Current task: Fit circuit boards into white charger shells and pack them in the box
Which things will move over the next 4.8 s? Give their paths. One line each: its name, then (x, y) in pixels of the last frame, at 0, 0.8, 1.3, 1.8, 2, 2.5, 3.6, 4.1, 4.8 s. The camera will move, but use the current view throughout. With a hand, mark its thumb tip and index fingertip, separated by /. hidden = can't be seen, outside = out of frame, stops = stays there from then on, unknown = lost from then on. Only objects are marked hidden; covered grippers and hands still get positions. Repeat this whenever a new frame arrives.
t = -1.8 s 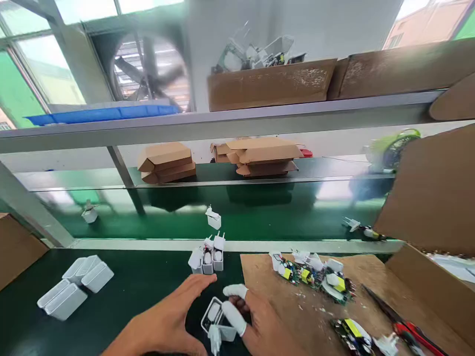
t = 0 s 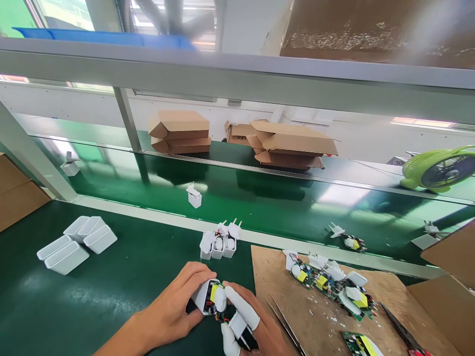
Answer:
white charger shell: (203, 297) (203, 295) (218, 295) (216, 292) (222, 290) (217, 295) (221, 297) (218, 308) (193, 259)
circuit board with plug cap: (216, 298) (215, 297) (217, 296) (219, 289) hidden hidden (229, 284) (215, 271) (197, 254)
left hand: (201, 304)/(218, 278) (203, 305)/(216, 275) (206, 312)/(224, 280) (212, 278)/(203, 288) (217, 278)/(211, 284) (221, 262)/(209, 281) (213, 315)/(210, 289) (220, 338)/(206, 282) (191, 269)/(180, 235)
right hand: (236, 322)/(226, 289) (235, 319)/(224, 284) (234, 313)/(220, 292) (239, 317)/(222, 297) (246, 322)/(227, 305) (234, 313)/(217, 298) (230, 302)/(225, 296) (229, 297)/(213, 302) (253, 266)/(249, 250)

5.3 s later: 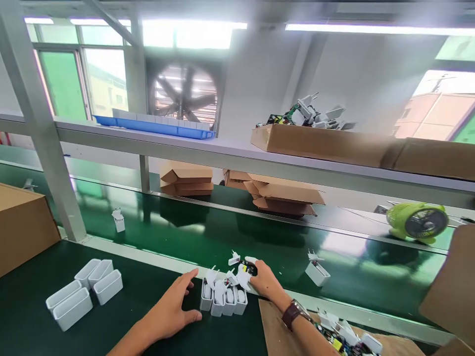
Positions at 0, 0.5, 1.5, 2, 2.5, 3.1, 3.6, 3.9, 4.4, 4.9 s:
white charger shell: (108, 286) (123, 289) (204, 353) (210, 352) (213, 354) outside outside outside outside outside
circuit board with plug cap: (247, 268) outside outside (243, 342) (237, 355) (238, 355) (237, 355) outside outside outside
left hand: (193, 310)/(196, 269) (132, 291)/(118, 306) outside/(212, 318) outside/(215, 335) outside/(219, 316) outside/(216, 316) outside/(217, 318) outside/(217, 320) outside/(229, 345) (226, 349)/outside
right hand: (248, 266)/(248, 261) outside outside/(242, 338) outside/(247, 331) outside/(243, 332) outside/(244, 328) outside/(240, 324) outside/(233, 328) outside outside/(225, 355)

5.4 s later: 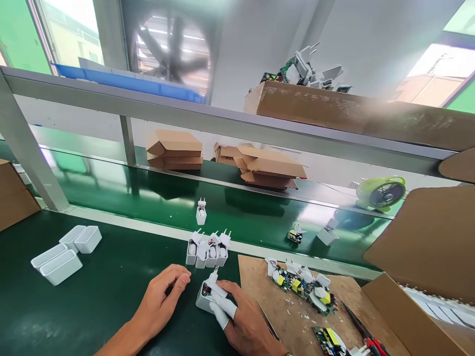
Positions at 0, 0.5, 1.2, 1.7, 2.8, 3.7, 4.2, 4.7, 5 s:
white charger shell: (191, 254) (191, 254) (191, 254) (191, 254) (195, 250) (181, 199) stops
circuit board with plug cap: (192, 248) (192, 248) (192, 248) (192, 248) (196, 244) (182, 194) stops
white charger shell: (207, 296) (213, 279) (209, 277) (192, 324) (186, 243) (174, 198) stops
circuit board with plug cap: (209, 290) (214, 274) (214, 269) hidden (187, 238) (176, 193) stops
white charger shell: (88, 239) (88, 239) (88, 239) (88, 239) (88, 239) (97, 231) (189, 271) (191, 277) (195, 284)
circuit board with plug cap: (295, 235) (295, 235) (295, 235) (295, 235) (295, 235) (232, 214) (211, 296) (226, 258) (220, 252)
row of white chargers with loose plug caps: (212, 252) (212, 252) (212, 252) (212, 252) (215, 250) (196, 200) stops
left hand: (186, 275)/(191, 285) (201, 291)/(210, 284) (206, 323)/(200, 269) (208, 322)/(204, 285) (186, 253)/(190, 233) (108, 227)/(97, 233) (192, 282)/(187, 283) (187, 294)/(194, 254) (189, 294)/(198, 257)
right hand: (222, 305)/(210, 290) (227, 316)/(207, 290) (226, 299)/(214, 282) unknown

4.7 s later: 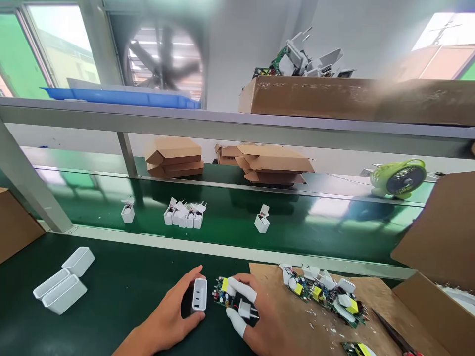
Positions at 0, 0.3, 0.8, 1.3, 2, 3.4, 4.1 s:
white charger shell: (199, 295) (203, 301) (203, 304) (203, 304) (204, 304) (210, 304) (209, 300)
circuit board with plug cap: (225, 292) (218, 271) (222, 271) (213, 276) (194, 287) (204, 334) (169, 289)
left hand: (196, 314)/(200, 268) (199, 315)/(204, 273) (199, 319)/(206, 273) (199, 321)/(205, 272) (206, 318)/(213, 274) (208, 289)/(204, 287) (183, 269)/(185, 278)
right hand: (237, 313)/(225, 285) (234, 328)/(222, 289) (231, 326)/(224, 284) (232, 329)/(221, 282) (226, 318)/(213, 294) (235, 338)/(217, 321) (224, 309)/(208, 297)

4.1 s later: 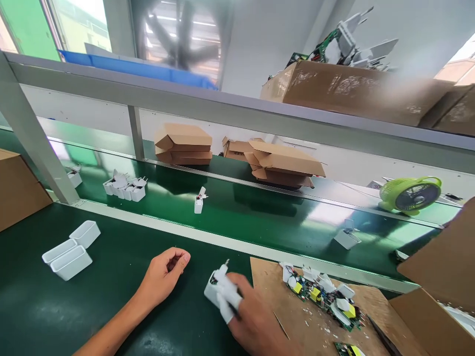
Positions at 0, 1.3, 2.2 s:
white charger shell: (215, 288) (223, 295) (217, 287)
left hand: (188, 255)/(189, 264) (221, 309)/(216, 271) (211, 302)/(218, 270)
right hand: (226, 297)/(212, 284) (231, 288)/(219, 283) (219, 299)/(225, 270)

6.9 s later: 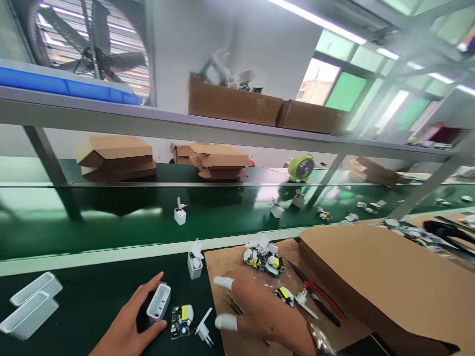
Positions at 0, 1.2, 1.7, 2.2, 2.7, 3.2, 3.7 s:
circuit board with plug cap: (182, 320) hidden (180, 290) stops

